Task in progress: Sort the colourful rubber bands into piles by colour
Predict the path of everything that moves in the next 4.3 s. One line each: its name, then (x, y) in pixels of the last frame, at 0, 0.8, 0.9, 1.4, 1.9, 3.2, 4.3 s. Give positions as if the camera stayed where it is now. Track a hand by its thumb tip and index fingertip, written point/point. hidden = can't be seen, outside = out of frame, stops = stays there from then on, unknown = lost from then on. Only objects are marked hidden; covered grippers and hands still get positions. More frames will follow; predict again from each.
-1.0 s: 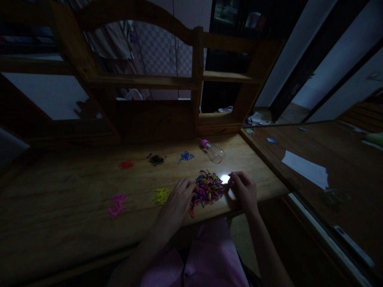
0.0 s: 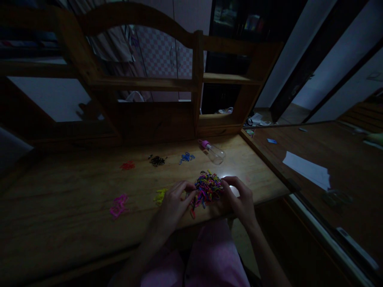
black rubber band: hidden hidden hidden (190, 182) (155, 162) hidden hidden
left hand: (195, 191)/(195, 191) (197, 194)/(195, 192) (197, 193)/(195, 191) (192, 186)/(189, 185) (158, 164)/(157, 164) (165, 206)/(168, 205) (165, 206)/(166, 206)
right hand: (225, 183)/(223, 181) (208, 189)/(206, 187) (208, 188)/(206, 186) (209, 186)/(207, 185) (213, 187)/(212, 186) (200, 164)/(197, 162) (212, 195)/(208, 192)

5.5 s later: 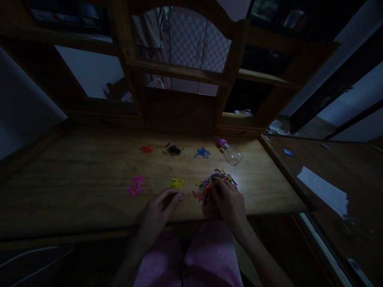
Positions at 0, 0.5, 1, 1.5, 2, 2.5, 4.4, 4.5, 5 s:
small pinch of pink rubber bands: hidden (219, 184) (223, 183) (174, 178) hidden hidden hidden hidden hidden
left hand: (180, 197)/(181, 196) (180, 196)/(181, 196) (180, 197)/(181, 196) (190, 225)/(183, 245) (178, 220)/(174, 240) (195, 191)/(199, 190) unknown
right hand: (215, 188)/(214, 188) (221, 185)/(220, 178) (224, 183)/(224, 180) (174, 180)/(176, 176) (167, 170)/(163, 168) (237, 179)/(234, 175) (244, 188)/(241, 182) (244, 190)/(242, 184) (241, 195)/(238, 188)

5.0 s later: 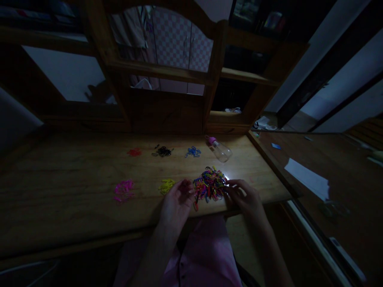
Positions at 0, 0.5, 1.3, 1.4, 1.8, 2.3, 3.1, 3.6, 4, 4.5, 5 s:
bunch of pink rubber bands: (184, 192) (184, 193) (143, 218) (140, 218) (105, 204) (127, 188) hidden hidden hidden hidden hidden
yellow rubber band: hidden (220, 184) (169, 190) (168, 188) hidden hidden hidden hidden hidden hidden hidden
bunch of red rubber bands: hidden hidden hidden hidden hidden hidden (191, 192) (182, 196) (177, 200) (196, 186) (195, 188)
left hand: (184, 183)/(185, 182) (184, 184)/(184, 182) (142, 220)/(137, 206) (138, 226)/(133, 205) (93, 204)/(106, 189) (126, 180)/(135, 175) (188, 196)/(195, 192) (184, 198)/(188, 193) (176, 195)/(177, 190) (195, 178)/(201, 172) (194, 178)/(202, 169)
right hand: (230, 189)/(227, 183) (225, 187)/(221, 185) (174, 191)/(172, 191) (171, 191)/(168, 189) (206, 182)/(203, 181) (222, 196)/(220, 194) (211, 199)/(210, 200) (199, 190)/(196, 191) (204, 179)/(203, 178) (199, 183)/(200, 180) (227, 177)/(223, 174)

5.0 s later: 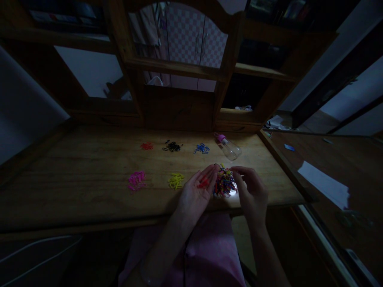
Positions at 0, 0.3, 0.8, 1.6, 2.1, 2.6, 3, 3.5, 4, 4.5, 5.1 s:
bunch of red rubber bands: (203, 183) (160, 161) (146, 147) stops
bunch of red rubber bands: hidden hidden hidden hidden hidden (207, 178) (196, 175) (206, 185) (212, 184) (208, 185) (203, 187)
left hand: (203, 174)/(211, 165) (156, 157)/(159, 150) (128, 134)/(144, 132) (216, 192)/(219, 186) (219, 188)/(218, 186) (212, 177)/(213, 179) (206, 175)/(206, 171) (208, 178)/(215, 173) (213, 175)/(222, 169) (211, 177)/(219, 171) (215, 184)/(216, 173)
right hand: (236, 174)/(233, 171) (247, 178)/(245, 174) (244, 179)/(242, 175) (242, 183)/(240, 181) (243, 185)/(240, 183) (238, 189)/(234, 185) (222, 188)/(220, 186) (226, 183)/(224, 182) (222, 185)/(218, 182) (214, 182)/(213, 182) (218, 183)/(217, 180)

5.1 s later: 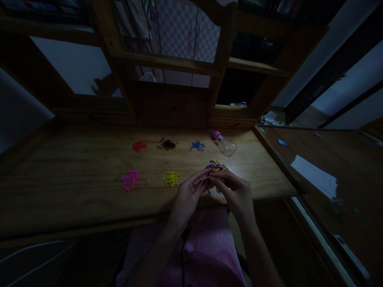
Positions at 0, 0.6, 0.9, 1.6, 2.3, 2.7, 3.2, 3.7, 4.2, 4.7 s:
bunch of red rubber bands: (199, 184) (192, 181) (168, 183) (148, 165) (139, 146) stops
blue rubber band: hidden hidden (212, 193) (190, 152) (185, 142) hidden hidden hidden hidden hidden
black rubber band: hidden hidden hidden hidden hidden hidden (197, 181) (173, 147) (179, 151) (179, 151)
left hand: (210, 181)/(212, 169) (190, 176)/(194, 172) (167, 174)/(166, 174) (140, 163)/(146, 153) (126, 131)/(136, 129) (188, 175)/(189, 172) (199, 190)/(201, 191) (174, 146)/(174, 146) (199, 174)/(200, 173) (199, 170)/(200, 171)
right hand: (214, 179)/(212, 177) (219, 174)/(219, 172) (216, 190)/(213, 190) (193, 153)/(192, 153) (187, 140)/(185, 141) (229, 161)/(227, 161) (237, 174)/(235, 175) (240, 180)/(237, 179) (246, 181)/(244, 180) (245, 181)/(243, 180)

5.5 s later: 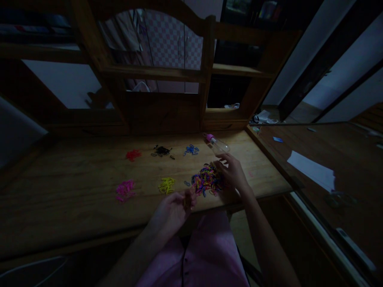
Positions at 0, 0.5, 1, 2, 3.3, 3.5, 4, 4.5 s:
bunch of yellow rubber bands: (187, 203) (190, 210) (162, 190) (169, 187) hidden hidden hidden hidden
left hand: (187, 199)/(190, 193) (188, 199)/(192, 192) (164, 191)/(170, 181) (174, 167)/(177, 164) (194, 175)/(196, 175) (195, 175)/(194, 176) (193, 175)/(195, 176) (193, 179)/(194, 181)
right hand: (218, 163)/(215, 159) (211, 170)/(208, 169) (213, 183)/(208, 183) (235, 187)/(233, 185) (220, 193)/(220, 192) (224, 192)/(225, 192) stops

